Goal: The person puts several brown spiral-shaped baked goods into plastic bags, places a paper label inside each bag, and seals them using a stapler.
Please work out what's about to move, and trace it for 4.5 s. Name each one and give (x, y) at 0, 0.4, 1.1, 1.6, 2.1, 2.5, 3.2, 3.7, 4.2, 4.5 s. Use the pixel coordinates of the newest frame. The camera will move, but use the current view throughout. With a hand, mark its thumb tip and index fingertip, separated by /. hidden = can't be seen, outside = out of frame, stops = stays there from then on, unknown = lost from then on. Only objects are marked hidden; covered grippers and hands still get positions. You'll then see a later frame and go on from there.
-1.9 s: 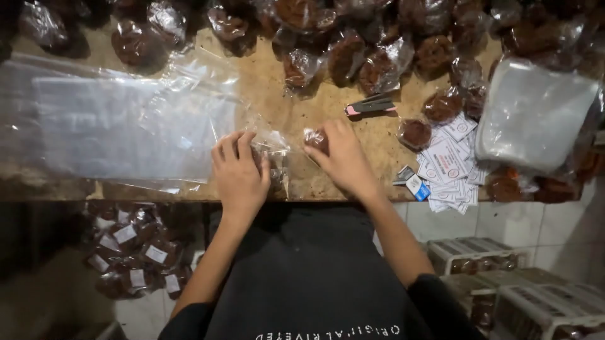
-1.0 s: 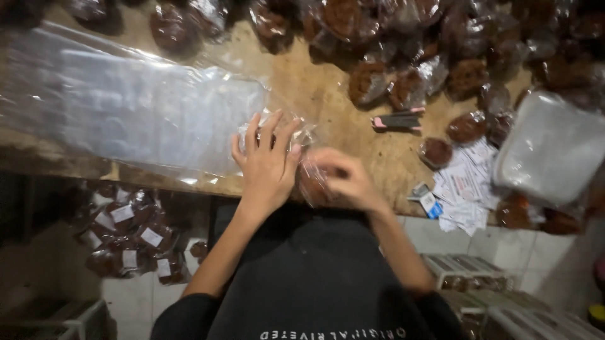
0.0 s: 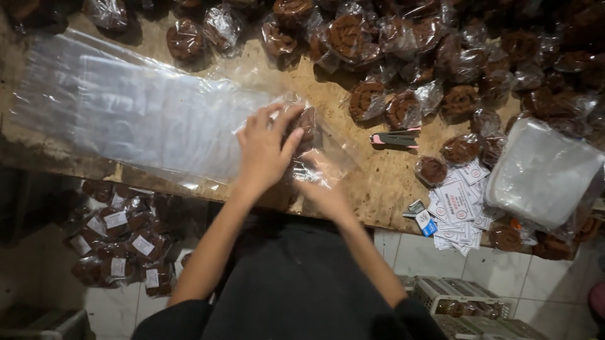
clear plastic bag: (301, 142) (307, 157) (295, 143) (294, 139) (290, 133) (297, 143) (291, 137) (275, 112) (281, 116) (281, 120)
wrapped brown spiral cake: hidden hidden (277, 147) (272, 128) (272, 128) (255, 104) (253, 117) (236, 84) stops
wrapped brown spiral cake: (299, 125) (301, 126) (305, 129) (299, 106) (299, 106) (284, 85) (281, 88) (266, 58) stops
wrapped brown spiral cake: (367, 101) (377, 91) (357, 131) (315, 181) (302, 156) (282, 131) (292, 131) (273, 107) stops
wrapped brown spiral cake: (404, 110) (404, 110) (404, 110) (404, 110) (404, 110) (404, 110) (404, 110) (439, 113) (380, 109) (369, 142)
left hand: (301, 129)/(301, 107) (328, 99)/(339, 71) (322, 200)/(327, 149) (293, 175)/(295, 165) (297, 187)/(274, 167) (321, 228)/(314, 233) (307, 153)/(303, 103) (320, 180)/(310, 156) (321, 185)/(305, 165) (310, 185)/(312, 177)
right hand: (285, 173)/(292, 159) (343, 115)/(353, 97) (343, 138)/(364, 111) (298, 185)/(306, 167) (302, 169)/(331, 136) (301, 140)/(279, 103) (343, 141)/(367, 116) (409, 109)/(435, 107) (366, 117)/(398, 96) (357, 149)/(375, 129)

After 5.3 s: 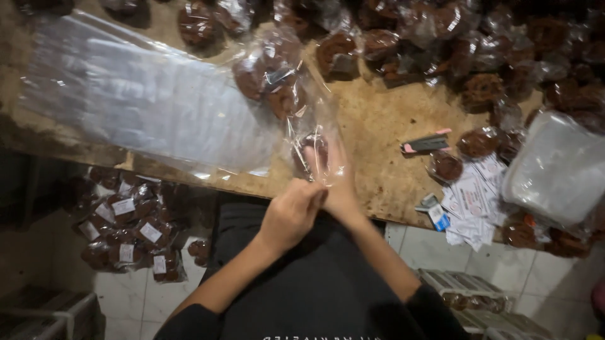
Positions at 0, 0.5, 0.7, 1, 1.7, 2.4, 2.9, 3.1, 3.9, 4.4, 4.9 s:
clear plastic bag: (291, 109) (295, 115) (294, 118) (293, 118) (294, 129) (297, 144) (281, 140) (281, 142) (293, 146) (288, 150) (285, 134)
wrapped brown spiral cake: (251, 77) (250, 80) (250, 80) (250, 80) (246, 97) (240, 112) (238, 116) (245, 110) stops
wrapped brown spiral cake: (280, 52) (283, 55) (283, 55) (283, 55) (275, 73) (271, 89) (268, 87) (271, 80) stops
wrapped brown spiral cake: (287, 97) (287, 108) (287, 108) (287, 108) (283, 114) (279, 125) (279, 123) (285, 118) stops
wrapped brown spiral cake: (311, 154) (302, 155) (298, 159) (296, 158) (287, 153) (301, 170) hidden hidden hidden hidden (284, 156)
wrapped brown spiral cake: (337, 55) (337, 55) (337, 55) (337, 55) (337, 55) (337, 55) (334, 55) (339, 75) (349, 83) (328, 111) (375, 163)
wrapped brown spiral cake: (381, 45) (381, 45) (381, 45) (381, 45) (381, 45) (381, 45) (381, 45) (381, 45) (397, 74) (407, 77) (407, 77)
left hand: (321, 193)/(324, 186) (320, 206)/(299, 190) (308, 197)/(296, 195) (303, 195)/(295, 192) (318, 212)/(311, 218) (296, 152)/(302, 129) (303, 157)/(300, 121) (302, 158)/(298, 124) (303, 155)/(300, 122) (303, 155)/(303, 125) (336, 193)/(339, 151)
right hand: (304, 147)/(318, 123) (301, 155)/(319, 121) (297, 177)/(290, 146) (290, 172)/(291, 140) (289, 169)/(280, 150) (296, 183)/(309, 149) (301, 94)/(304, 67) (309, 96)/(324, 84) (336, 106)/(351, 82) (318, 133)/(316, 98) (378, 167)/(366, 149)

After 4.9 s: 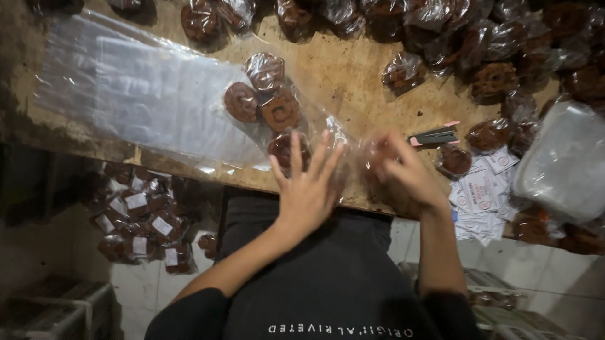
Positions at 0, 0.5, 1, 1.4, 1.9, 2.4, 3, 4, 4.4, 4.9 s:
clear plastic bag: (288, 127) (289, 122) (291, 121) (287, 118) (295, 120) (297, 123) (309, 131) (307, 132) (312, 140) (307, 130)
wrapped brown spiral cake: (241, 102) (241, 102) (241, 102) (241, 102) (241, 102) (241, 102) (241, 102) (256, 110) (266, 106) (266, 106)
wrapped brown spiral cake: (266, 72) (266, 72) (266, 72) (266, 72) (266, 72) (266, 72) (266, 72) (281, 79) (287, 77) (287, 77)
wrapped brown spiral cake: (280, 110) (280, 110) (280, 110) (280, 110) (280, 110) (280, 110) (280, 110) (293, 114) (302, 114) (302, 114)
wrapped brown spiral cake: (286, 149) (292, 145) (292, 145) (292, 145) (292, 145) (292, 145) (305, 153) hidden hidden hidden
wrapped brown spiral cake: (380, 156) (386, 136) (392, 106) (381, 108) (364, 152) (390, 148) (348, 153) (326, 129) (327, 134) (322, 128)
left hand: (340, 186)/(343, 144) (323, 173)/(341, 148) (340, 189)/(338, 183) (337, 181)/(345, 160) (392, 173)/(356, 125) (351, 186)/(356, 149) (365, 176)/(382, 150) (317, 158)/(338, 130) (318, 161)/(342, 129) (314, 158)/(335, 127)
right hand: (382, 159)/(371, 141) (377, 157)/(374, 146) (397, 152)/(418, 142) (365, 128)/(391, 94) (336, 208)/(369, 156) (371, 149)/(397, 122) (349, 162)/(352, 139) (324, 165)/(338, 133) (435, 209)/(422, 194) (516, 200)/(522, 195)

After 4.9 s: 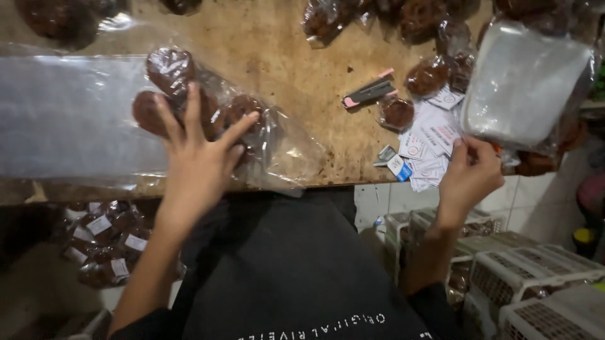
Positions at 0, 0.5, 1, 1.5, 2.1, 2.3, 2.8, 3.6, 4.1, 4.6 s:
clear plastic bag: (225, 121) (207, 108) (217, 116) (240, 142) (247, 146) (240, 161) (251, 138) (250, 134) (266, 149) (264, 163)
wrapped brown spiral cake: (151, 111) (151, 111) (118, 113) hidden hidden hidden hidden (241, 168) (283, 171) hidden
wrapped brown spiral cake: (171, 70) (171, 70) (141, 68) hidden hidden hidden hidden (216, 172) (256, 189) (264, 201)
wrapped brown spiral cake: (200, 113) (200, 113) (173, 112) hidden hidden hidden hidden hidden hidden hidden
wrapped brown spiral cake: hidden (212, 139) hidden hidden hidden hidden hidden hidden (247, 137) hidden
wrapped brown spiral cake: (242, 115) (232, 101) (242, 98) hidden hidden hidden hidden hidden hidden hidden
white printed paper label: (444, 139) (328, 192) (215, 108) hidden hidden hidden hidden (265, 133) (274, 135) (281, 160)
pink and black stapler: (369, 92) (369, 92) (369, 92) (369, 92) (369, 92) (369, 92) (369, 92) (369, 92) (330, 77) (245, 69)
left hand: (240, 150)/(254, 112) (284, 174)/(275, 158) (239, 138)/(243, 115) (285, 149)/(286, 87) (241, 119)/(235, 109) (269, 127)/(262, 111) (243, 122)/(226, 83) (260, 104)/(251, 78) (256, 116)/(256, 112) (248, 117)/(219, 105)
right hand: (462, 145)/(467, 139) (349, 175)/(345, 164) (261, 127)/(271, 125) (277, 163)/(257, 154) (246, 173)/(241, 173) (245, 174)/(238, 171) (265, 125)/(268, 134) (260, 58)/(262, 75) (325, 81)/(317, 60) (223, 67)/(246, 95)

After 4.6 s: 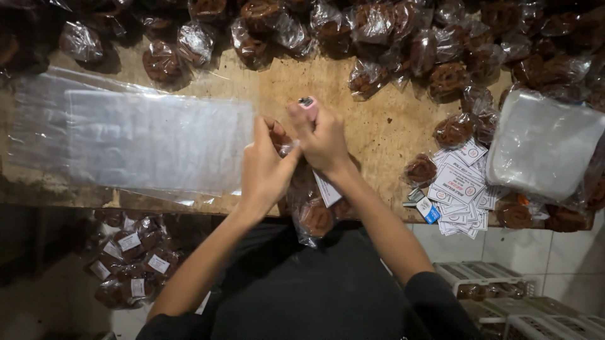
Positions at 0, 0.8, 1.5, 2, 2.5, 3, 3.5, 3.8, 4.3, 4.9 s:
clear plastic bag: (312, 189) (217, 219) hidden hidden hidden hidden hidden hidden hidden hidden
white printed paper label: (327, 187) (220, 233) hidden hidden hidden hidden hidden hidden hidden hidden
pink and black stapler: (306, 111) (395, 90) (407, 120) (414, 140) stops
clear plastic bag: hidden (150, 138) (251, 145) (239, 141) (194, 142) (254, 151) (251, 166) (266, 172) (258, 165) (254, 153)
wrapped brown spiral cake: (368, 78) (368, 78) (357, 117) (375, 128) (373, 132) (349, 139) (357, 142) (308, 191) (288, 165) (274, 167)
wrapped brown spiral cake: hidden hidden (352, 77) (349, 81) (349, 81) (349, 81) (349, 81) (349, 81) (349, 81) (339, 78)
left hand: (303, 149)/(282, 138) (228, 217)/(244, 165) (300, 158)/(294, 163) (269, 167)/(272, 155) (240, 164)/(236, 166) (305, 154)/(288, 154) (308, 183)/(292, 174) (292, 190)/(293, 185) (295, 187)/(295, 161) (296, 181)/(284, 151)
right hand: (290, 109)/(302, 131) (377, 82)/(394, 87) (342, 75)/(359, 49) (318, 156)/(329, 135) (356, 154)/(377, 132) (334, 154)/(352, 125) (357, 163)/(362, 127) (315, 205)/(300, 175) (296, 181)/(291, 169) (313, 95)/(336, 80)

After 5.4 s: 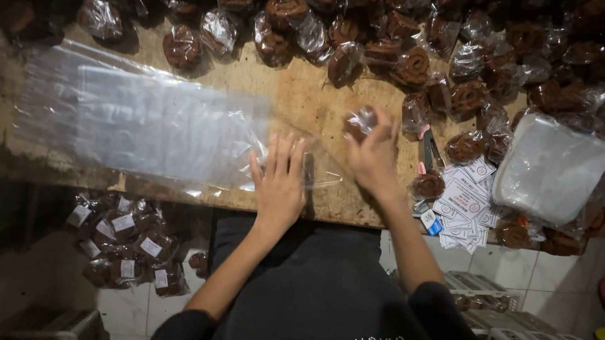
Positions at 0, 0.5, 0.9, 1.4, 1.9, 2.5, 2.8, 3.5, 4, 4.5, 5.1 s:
clear plastic bag: (274, 156) (280, 145) (285, 144) (283, 146) (294, 158) (287, 140) (287, 137) (291, 136) (293, 161) (296, 165) (282, 112)
wrapped brown spiral cake: (282, 170) (278, 164) (277, 164) (277, 164) (276, 164) (264, 156) (265, 147) (269, 140) (237, 142) (245, 135) (234, 88)
wrapped brown spiral cake: (360, 124) (317, 159) (295, 139) (299, 136) (301, 141) (300, 136) (303, 129) (299, 114) (259, 114) (272, 111) (265, 66)
wrapped brown spiral cake: (415, 113) (415, 113) (415, 113) (415, 113) (424, 96) (361, 139) (373, 162) (302, 164) (274, 150) (291, 141) (275, 99)
wrapped brown spiral cake: (383, 53) (383, 53) (383, 53) (383, 53) (383, 53) (383, 53) (383, 53) (383, 53) (383, 53) (383, 53) (352, 83)
left hand: (300, 172)/(303, 141) (328, 177)/(328, 146) (306, 155)/(301, 147) (302, 149)/(304, 125) (348, 70)/(344, 45) (351, 179)/(331, 126) (314, 167)/(319, 135) (292, 195)/(280, 182) (321, 234)/(317, 237) (292, 157)/(287, 121) (292, 139)/(291, 106)
right hand: (343, 137)/(374, 104) (327, 161)/(328, 146) (338, 176)/(340, 172) (296, 182)/(297, 179) (392, 101)/(405, 86) (336, 144)/(380, 108) (359, 173)/(375, 153) (300, 170)/(320, 144) (264, 164)/(274, 120) (293, 168)/(304, 122) (351, 80)/(359, 68)

